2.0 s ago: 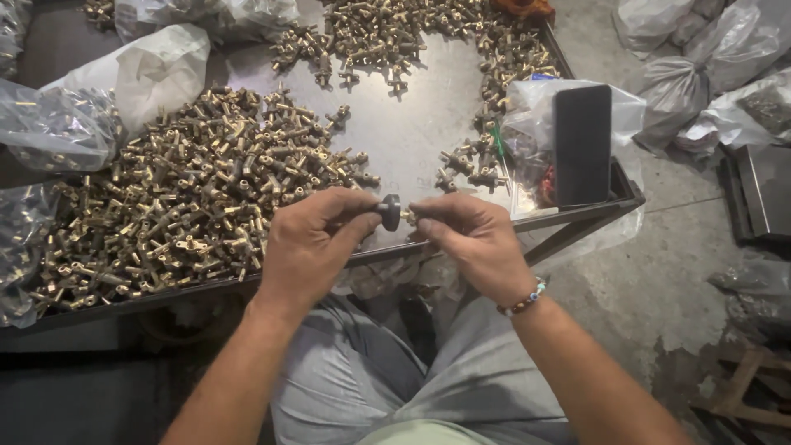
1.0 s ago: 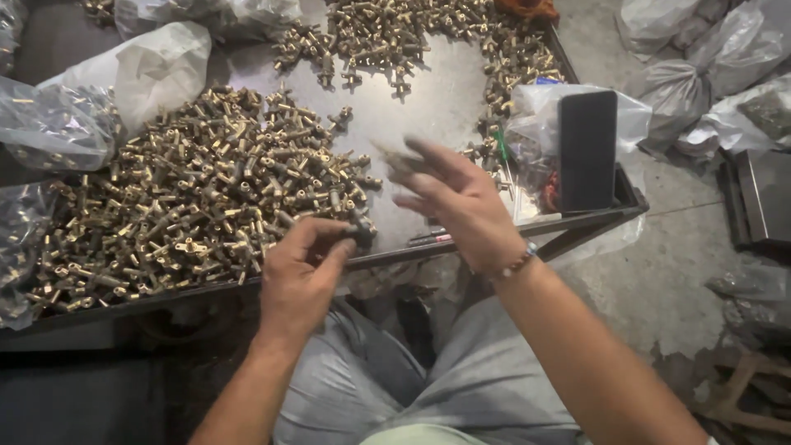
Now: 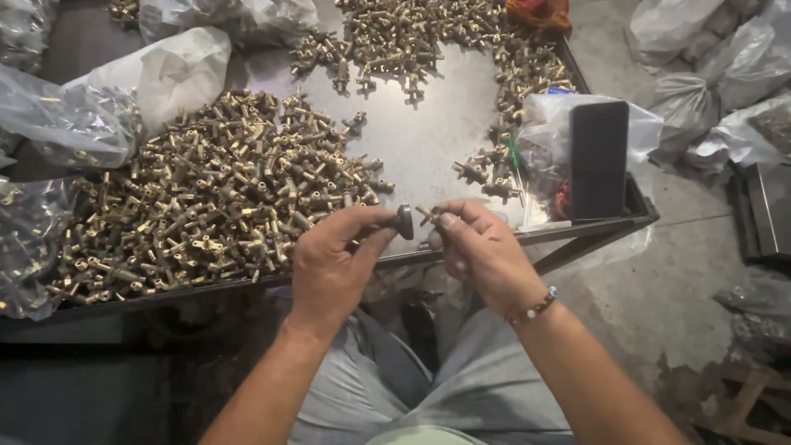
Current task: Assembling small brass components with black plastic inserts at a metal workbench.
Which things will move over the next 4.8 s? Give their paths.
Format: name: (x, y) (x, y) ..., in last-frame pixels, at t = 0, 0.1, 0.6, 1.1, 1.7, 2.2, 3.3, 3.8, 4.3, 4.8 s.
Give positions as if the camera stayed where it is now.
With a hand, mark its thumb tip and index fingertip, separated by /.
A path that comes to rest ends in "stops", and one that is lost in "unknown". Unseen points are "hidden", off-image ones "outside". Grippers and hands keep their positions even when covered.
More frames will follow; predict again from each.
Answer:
black plastic knob: (405, 222) (409, 224) (420, 239) (412, 248) (377, 242) (396, 240) (415, 210) (402, 221) (359, 219) (393, 242)
small brass valve: (431, 216) (433, 224) (436, 239) (427, 247) hidden hidden hidden hidden hidden hidden
small brass valve: (467, 172) (467, 172) (467, 172) (467, 172) (461, 173) (457, 174) (432, 209) (417, 219) (398, 157) hidden
left hand: (391, 231)/(391, 214) (395, 231)/(394, 216) (402, 245)/(403, 227) (397, 256)/(397, 243) (363, 252)/(360, 237) (383, 250)/(380, 234) (403, 219)/(399, 204) (391, 227)/(391, 218) (352, 234)/(345, 219) (383, 252)/(377, 237)
right hand: (448, 217)/(436, 216) (449, 218)/(434, 225) (446, 225)/(435, 244) (434, 239)/(430, 253) (414, 187)/(416, 145) (462, 183)/(470, 172) (441, 203)/(431, 208) (420, 219)/(414, 221) (418, 172)/(410, 173) (490, 203)/(494, 186)

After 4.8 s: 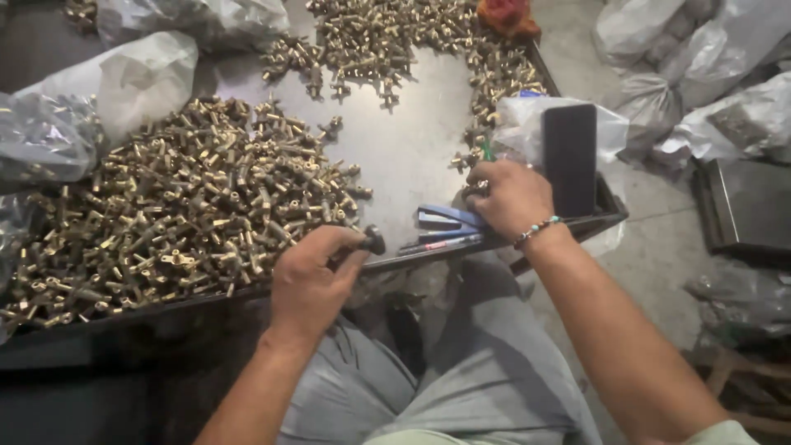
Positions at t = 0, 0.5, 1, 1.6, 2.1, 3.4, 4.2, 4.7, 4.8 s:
black plastic knob: (374, 240) (389, 225) (394, 230) (393, 253) (410, 250) (388, 233) (395, 236) (397, 255) (403, 252)
small brass valve: (477, 189) (423, 223) (422, 229) (412, 251) (428, 250) hidden hidden hidden hidden
small brass valve: hidden hidden hidden hidden hidden (418, 229) (418, 237) (413, 254) (421, 252)
left hand: (365, 251)/(358, 235) (375, 235)/(372, 223) (381, 240)/(379, 226) (376, 251)/(380, 245) (393, 264)/(395, 247) (375, 244)/(372, 231) (381, 247)/(381, 232) (382, 256)/(384, 248) (387, 259)/(389, 247)
right hand: (472, 197)/(474, 181) (443, 212)/(439, 208) (435, 229)/(431, 215) (424, 263)/(422, 248) (438, 243)/(433, 239) (429, 236)/(432, 222) (431, 249)/(424, 232) (425, 259)/(419, 246) (429, 257)/(423, 245)

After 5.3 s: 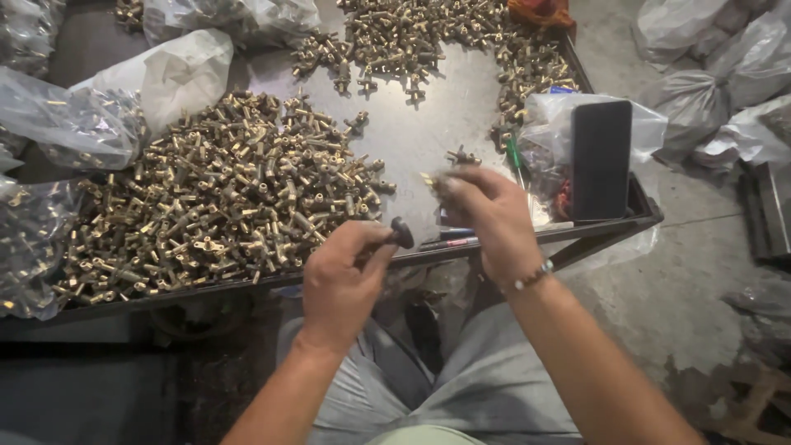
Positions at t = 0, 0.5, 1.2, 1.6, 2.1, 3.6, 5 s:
black plastic knob: (402, 232) (396, 248) (412, 221) (417, 229) (415, 238) (420, 214) hidden
small brass valve: (463, 158) (459, 160) (439, 222) (436, 229) (435, 237) hidden hidden
small bunch of brass valves: hidden hidden (517, 102) (517, 102) (517, 102) (527, 82) (490, 167)
left hand: (395, 248)/(391, 234) (385, 259)/(380, 244) (400, 230)/(397, 214) (403, 238)/(403, 221) (399, 240)/(403, 228) (409, 229)/(407, 214) (408, 242)/(407, 235)
right hand: (447, 192)/(438, 181) (457, 173)/(460, 162) (453, 216)/(442, 213) (452, 225)/(441, 223) (437, 248)/(432, 237) (519, 61)/(555, 24) (344, 174)/(346, 109)

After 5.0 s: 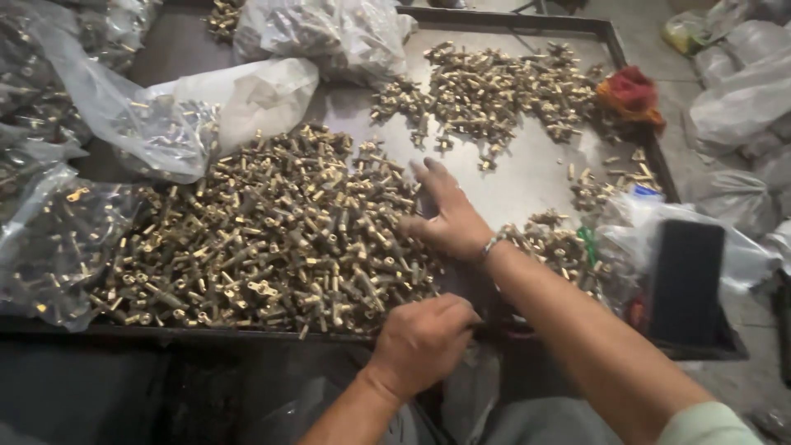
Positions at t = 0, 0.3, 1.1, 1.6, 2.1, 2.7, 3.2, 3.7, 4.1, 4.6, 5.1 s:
black plastic knob: hidden hidden hidden (480, 295) (495, 304) (513, 314) (496, 313) (489, 316) (490, 313) (494, 307) (497, 300)
small brass valve: hidden hidden hidden hidden (555, 255) (569, 285) (557, 281) (541, 284) stops
left hand: (470, 328)/(472, 322) (466, 323)/(466, 319) (475, 316)/(468, 314) (475, 312)/(477, 300) (496, 312)/(490, 282) (516, 323)/(509, 308) (495, 303)/(495, 295) (486, 314)/(491, 301) (486, 315)/(492, 302) (489, 307)/(494, 300) (488, 298)/(490, 287)
right hand: (405, 231)/(418, 163) (407, 292)/(392, 187) (354, 249)/(364, 174) (486, 242)/(480, 206) (537, 251)/(550, 241) (569, 286)/(560, 277) (558, 276)/(553, 272) (551, 278)/(539, 270) (549, 283)/(538, 280) (548, 282)/(541, 274) (544, 288)/(542, 276)

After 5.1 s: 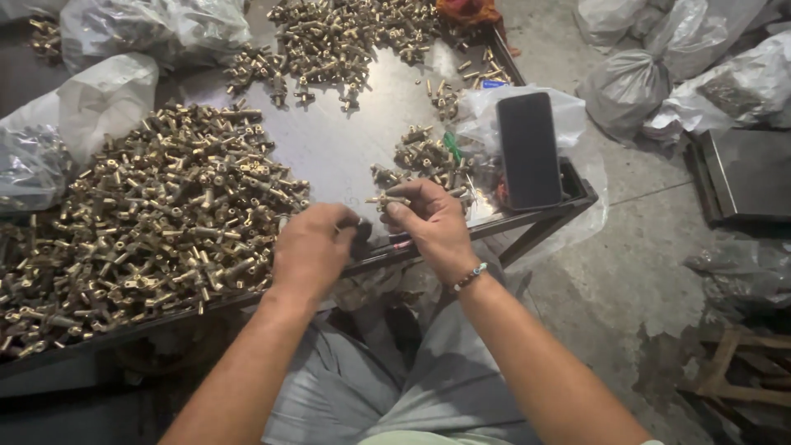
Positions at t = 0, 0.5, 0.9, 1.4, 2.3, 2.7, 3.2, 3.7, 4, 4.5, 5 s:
black plastic knob: (361, 230) (364, 206) (365, 214) (368, 208) (368, 223) (378, 224) (348, 237) (349, 235) (335, 217) (356, 224) (359, 225)
small brass valve: (388, 201) (389, 205) (388, 212) (388, 210) (385, 223) (394, 224) hidden hidden hidden hidden hidden
small brass valve: (386, 176) (386, 176) (386, 176) (386, 176) (386, 176) (386, 176) (377, 187) (369, 196) (359, 190) (370, 221) (375, 224)
left hand: (351, 231)/(351, 220) (351, 214)/(350, 204) (353, 217)/(354, 208) (359, 220)/(360, 204) (352, 221)/(354, 219) (363, 234)/(367, 223) (337, 242)/(332, 232) (342, 242)/(335, 233) (327, 231)/(323, 221) (342, 228)/(342, 216) (347, 230)/(347, 223)
right hand: (394, 206)/(393, 195) (397, 206)/(394, 198) (396, 214)/(391, 205) (397, 210)/(394, 202) (392, 229)/(390, 217) (399, 214)/(392, 219) (359, 168)/(341, 139) (374, 200)/(364, 196) (369, 201)/(366, 189) (380, 229)/(371, 216) (384, 225)/(376, 221)

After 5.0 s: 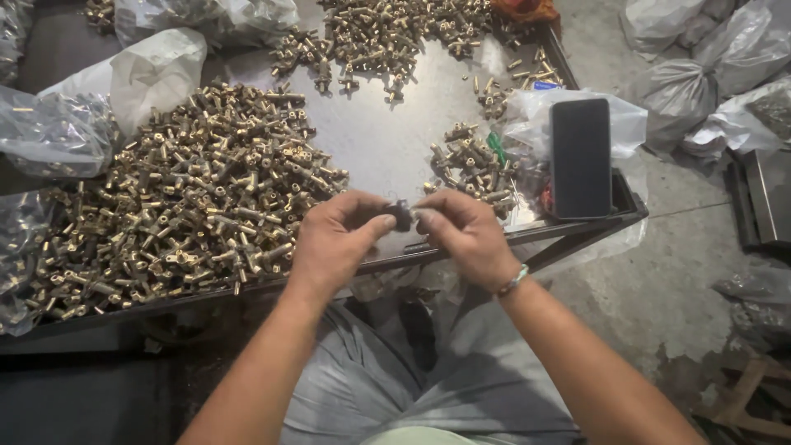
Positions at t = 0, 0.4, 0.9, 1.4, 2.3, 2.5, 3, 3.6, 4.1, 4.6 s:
black plastic knob: (400, 216) (375, 201) (373, 217) (381, 208) (395, 215) (372, 201) (387, 224) (395, 215) (400, 238) (364, 213)
small brass valve: (418, 216) (431, 178) hidden hidden hidden hidden hidden hidden hidden hidden
small brass valve: hidden hidden (432, 153) (409, 204) (416, 210) (426, 169) hidden hidden hidden hidden
small brass valve: hidden hidden hidden hidden hidden hidden (436, 186) (419, 217) (414, 236) (428, 188)
left hand: (389, 220)/(388, 213) (376, 219)/(369, 208) (366, 229)/(357, 219) (373, 221)/(365, 209) (381, 223)/(377, 210) (369, 218)/(360, 206) (379, 235)/(371, 222) (387, 225)/(383, 212) (389, 237)/(389, 231) (361, 227)/(354, 217)
right hand: (426, 218)/(417, 214) (433, 183)/(424, 184) (431, 154)/(436, 145) (416, 188)/(422, 199) (421, 201)/(423, 221) (427, 173)/(420, 186) (431, 196)/(446, 182) (423, 226)/(423, 214) (421, 242)/(420, 229) (433, 199)/(428, 186)

